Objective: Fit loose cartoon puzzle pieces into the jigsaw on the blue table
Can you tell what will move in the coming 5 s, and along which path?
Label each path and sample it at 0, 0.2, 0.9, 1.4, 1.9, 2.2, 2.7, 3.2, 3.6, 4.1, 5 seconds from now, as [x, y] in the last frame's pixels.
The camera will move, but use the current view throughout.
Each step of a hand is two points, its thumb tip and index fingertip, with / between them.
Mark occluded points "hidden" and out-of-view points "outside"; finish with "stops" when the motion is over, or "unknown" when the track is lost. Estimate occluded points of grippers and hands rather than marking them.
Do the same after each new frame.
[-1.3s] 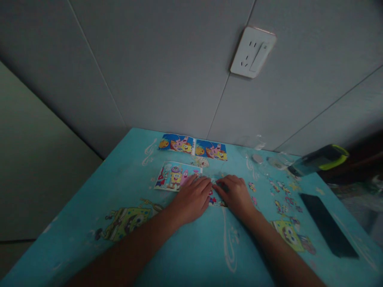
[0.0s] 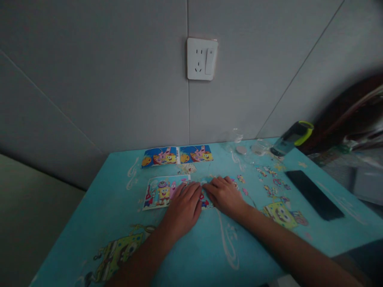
pale patterned puzzle piece: hidden hidden hidden hidden hidden [265, 170] [258, 171] [206, 185] [208, 189] [218, 183] [269, 189]
right hand: [207, 192]/[204, 189] [207, 193]/[204, 189] [242, 182]/[239, 177] [250, 174]/[245, 172] [283, 168]/[279, 166] [267, 170]/[266, 170] [259, 173]/[259, 173] [211, 187]/[205, 185] [211, 193]/[209, 186] [219, 184]/[220, 188] [273, 194]/[269, 195]

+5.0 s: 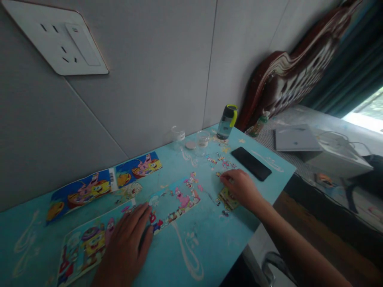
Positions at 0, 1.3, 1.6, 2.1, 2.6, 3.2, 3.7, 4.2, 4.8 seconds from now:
right hand: [223, 179]/[221, 180] [196, 191]/[191, 184] [197, 189]/[192, 182] [195, 191]/[193, 176] [217, 170]/[214, 165] [224, 170]/[222, 168] [210, 159]/[211, 157] [213, 160]/[214, 159] [213, 162]/[215, 160]

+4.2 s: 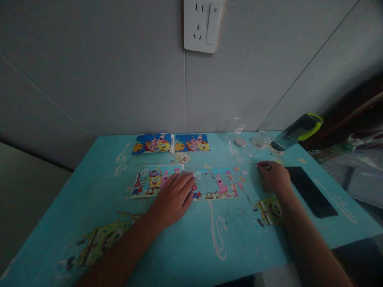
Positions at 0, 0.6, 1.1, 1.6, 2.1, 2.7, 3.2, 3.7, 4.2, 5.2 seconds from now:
white cartoon puzzle piece: [258, 166] [257, 166] [251, 169] [235, 180] [235, 182] [232, 181] [234, 182] [233, 183] [233, 185] [231, 188]
right hand: [260, 166]/[259, 165] [259, 168]/[260, 167] [254, 171]/[252, 169] [241, 180]/[237, 180] [241, 182]/[231, 177] [237, 183]/[232, 180] [238, 183]/[237, 183] [238, 183]/[236, 184] [237, 183]/[232, 183] [234, 186]/[231, 184]

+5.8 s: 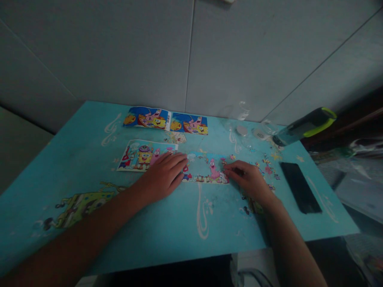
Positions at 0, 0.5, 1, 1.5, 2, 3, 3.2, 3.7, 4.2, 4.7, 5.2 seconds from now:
white cartoon puzzle piece: [223, 171] [222, 174] [224, 173] [227, 167] [225, 167] [223, 167] [224, 168] [229, 164] [223, 167] [221, 167] [220, 168]
right hand: [227, 172]/[224, 170] [225, 177]/[222, 173] [230, 172]/[228, 172] [233, 167]/[228, 165] [231, 169]/[227, 168] [228, 170]/[222, 166] [227, 170]/[224, 167] [232, 167]/[227, 162] [226, 167]/[224, 166] [224, 167]/[221, 165] [221, 169]/[217, 167]

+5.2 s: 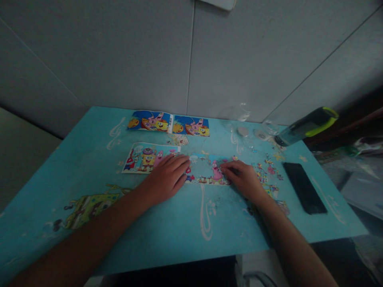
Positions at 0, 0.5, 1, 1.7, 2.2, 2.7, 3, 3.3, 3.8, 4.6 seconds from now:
pink and blue puzzle piece: hidden hidden hidden hidden [247, 159] [236, 159] [229, 164] [229, 164] hidden hidden
right hand: [224, 170]/[220, 168] [223, 170]/[219, 169] [224, 170]/[221, 170] [248, 159]/[245, 158] [251, 160]/[249, 158] [240, 165]/[236, 163] [229, 174]/[225, 174] [227, 179]/[223, 178] [226, 183]/[221, 183] [235, 169]/[230, 168]

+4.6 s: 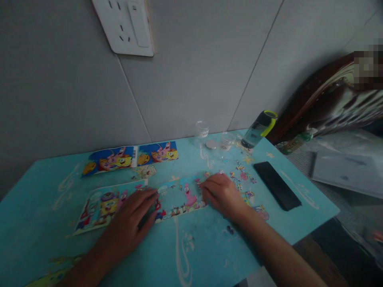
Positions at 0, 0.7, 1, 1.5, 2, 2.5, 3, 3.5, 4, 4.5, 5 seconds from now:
yellow puzzle piece: hidden hidden hidden hidden [207, 174] [196, 184] [195, 181] [182, 193] [177, 201] [180, 200] [206, 180]
right hand: [205, 188]/[202, 188] [229, 170]/[224, 164] [228, 172]/[222, 171] [208, 175]/[208, 172] [209, 175]/[208, 174] [203, 184]/[195, 184] [198, 186]/[194, 178] [187, 196]/[182, 194] [182, 202]/[178, 202] [184, 198]/[179, 199] [211, 180]/[207, 178]

